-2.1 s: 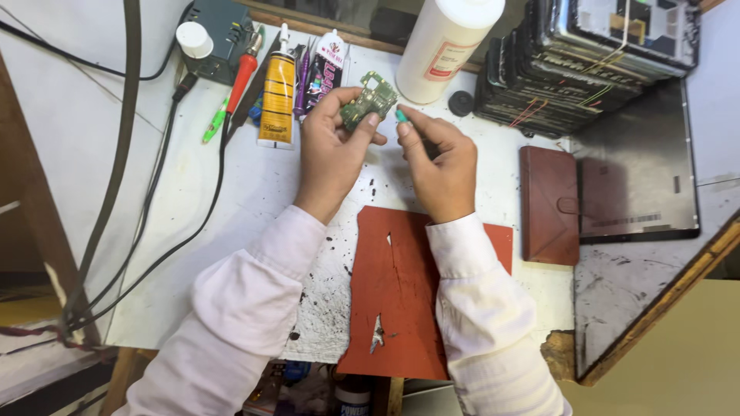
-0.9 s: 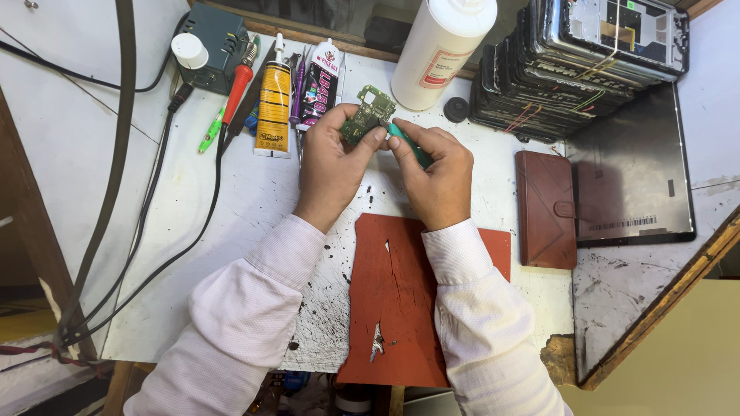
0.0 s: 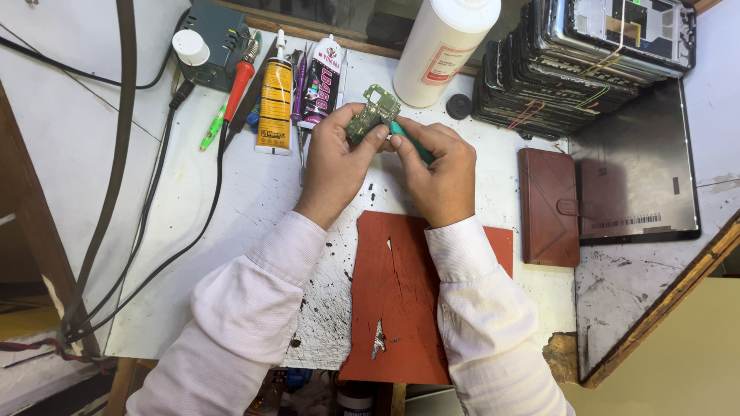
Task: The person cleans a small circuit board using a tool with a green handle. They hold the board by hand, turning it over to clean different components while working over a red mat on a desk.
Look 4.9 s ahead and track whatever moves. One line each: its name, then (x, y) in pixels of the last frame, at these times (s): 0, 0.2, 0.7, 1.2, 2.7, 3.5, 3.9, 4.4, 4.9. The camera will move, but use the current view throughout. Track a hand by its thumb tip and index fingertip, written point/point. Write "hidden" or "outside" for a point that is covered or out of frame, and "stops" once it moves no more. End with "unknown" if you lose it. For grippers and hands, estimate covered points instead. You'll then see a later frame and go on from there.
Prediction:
small green circuit board: (372, 112) (372, 113) (373, 114) (373, 114) (371, 115) (360, 112) (326, 103) (343, 108) (355, 103)
green-handled blade tool: (410, 141) (409, 140) (410, 141) (409, 141) (407, 143) (426, 148) (420, 142) (421, 146) (416, 142)
left hand: (386, 127)/(387, 120) (385, 127)/(387, 118) (387, 126)/(386, 120) (384, 126)/(382, 125) (386, 126)/(386, 123) (361, 125)/(364, 121) (318, 122)/(329, 124) (350, 132)/(356, 123) (361, 116)/(364, 111)
right hand: (394, 138)/(398, 116) (393, 138)/(397, 116) (395, 138)/(398, 117) (393, 140)/(401, 120) (391, 140)/(400, 119) (419, 144)/(418, 135) (413, 145)/(409, 136) stops

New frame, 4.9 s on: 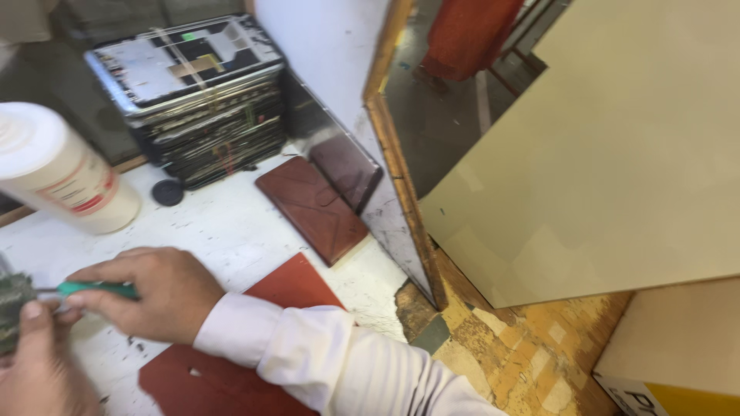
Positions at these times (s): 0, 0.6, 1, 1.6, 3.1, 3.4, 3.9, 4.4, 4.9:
small green circuit board: (10, 307) (37, 312) (37, 315) (35, 321) (32, 316) (32, 317) (39, 314) stops
green-handled blade tool: (97, 290) (90, 311) stops
left hand: (33, 309)/(35, 301) (58, 318)/(36, 304) (61, 318)/(43, 304) (64, 317)/(49, 307) (19, 330)/(38, 307) (48, 321)/(46, 308) (29, 326)/(50, 304) (61, 320)/(51, 309) (57, 320)/(55, 318)
right hand: (86, 303)/(89, 287) (74, 325)/(61, 301) (75, 324)/(65, 301) (77, 325)/(68, 302) (76, 324)/(67, 301) (77, 324)/(66, 302) (75, 327)/(69, 301) (75, 327)/(70, 302) (75, 329)/(73, 306)

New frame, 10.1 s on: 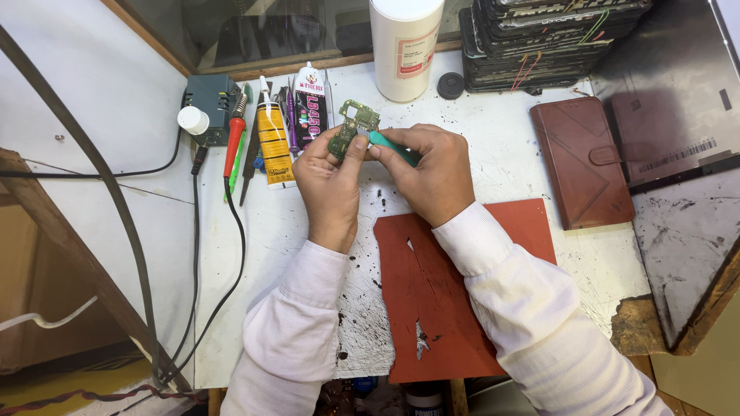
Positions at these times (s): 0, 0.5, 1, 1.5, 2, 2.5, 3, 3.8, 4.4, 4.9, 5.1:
small green circuit board: (353, 127) (352, 129) (357, 123) (357, 124) (369, 148) (373, 146) (388, 130) (389, 130) (368, 144) (386, 128) (387, 128)
green-handled blade tool: (391, 146) (389, 149) (395, 144) (407, 134) (416, 136) (418, 130) (437, 117) (442, 120) (420, 134) (443, 123) (444, 123)
left hand: (363, 138)/(359, 124) (362, 138)/(359, 127) (361, 134)/(360, 118) (350, 128)/(359, 114) (380, 152)/(378, 134) (360, 142)/(362, 131) (307, 134)/(332, 154) (327, 130)/(338, 115) (367, 139)/(368, 134) (349, 133)/(368, 136) (348, 135)/(372, 141)
right hand: (376, 151)/(381, 132) (372, 152)/(378, 135) (380, 144)/(384, 130) (391, 130)/(396, 121) (387, 138)/(393, 136) (393, 137)/(393, 140) (409, 118)/(413, 127) (415, 119)/(413, 128) (397, 134)/(394, 143) (421, 119)/(416, 128) (421, 119)/(417, 127)

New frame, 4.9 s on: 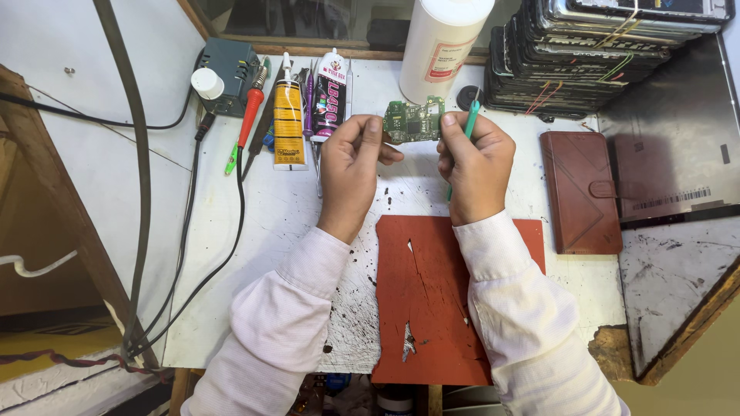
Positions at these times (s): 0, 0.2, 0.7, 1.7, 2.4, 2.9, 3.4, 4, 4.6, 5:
small green circuit board: (413, 120) (414, 121) (386, 118) (381, 131) (386, 124) (387, 118) stops
green-handled blade tool: (469, 125) (470, 125) (442, 130) (417, 143) stops
left hand: (376, 118)/(392, 126) (375, 120)/(395, 131) (391, 129)/(387, 118) (381, 136)/(391, 129) (393, 131)/(400, 130) (391, 131)/(402, 127) (393, 131)/(401, 126) (389, 126)/(402, 118) (388, 128)/(403, 126) (386, 129)/(398, 140)
right hand: (449, 118)/(441, 125) (448, 117)/(443, 125) (423, 127)/(417, 132) (399, 143)/(407, 128) (399, 139)/(407, 124) (399, 142)/(408, 120) (405, 139)/(409, 119) (399, 140)/(408, 119) (397, 142)/(409, 125) (401, 146)/(411, 120)

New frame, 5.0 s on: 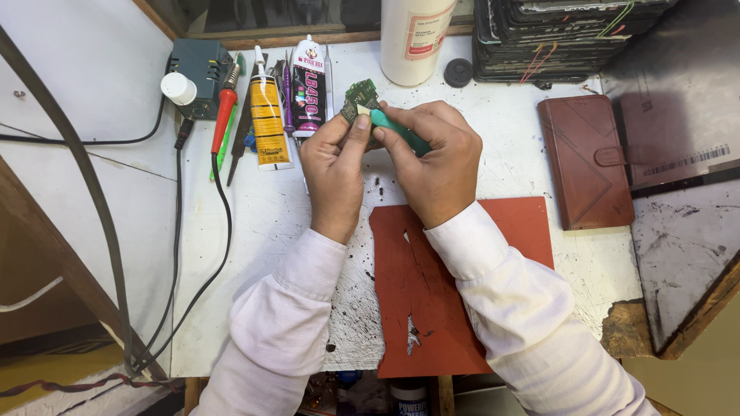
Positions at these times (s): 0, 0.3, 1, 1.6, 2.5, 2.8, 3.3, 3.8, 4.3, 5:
small green circuit board: (361, 103) (364, 105) (368, 103) (371, 107) (374, 111) (380, 116) (369, 105) (370, 108) (370, 110) (374, 113)
green-handled blade tool: (397, 129) (401, 129) (403, 129) (404, 134) (404, 131) (418, 117) (407, 129) stops
left hand: (364, 116)/(378, 127) (368, 116)/(377, 130) (374, 120)/(388, 117) (378, 121)/(386, 127) (378, 124)/(387, 131) (386, 128)/(393, 121) (374, 122)/(383, 111) (378, 123)/(387, 114) (377, 123)/(382, 139) (381, 126)/(387, 138)
right hand: (381, 133)/(388, 104) (384, 131)/(392, 107) (387, 128)/(395, 108) (388, 133)/(401, 123) (397, 134)/(407, 126) (408, 115)/(422, 108) (393, 128)/(400, 112) (393, 128)/(400, 115) (391, 133)/(400, 117) (395, 126)/(407, 111)

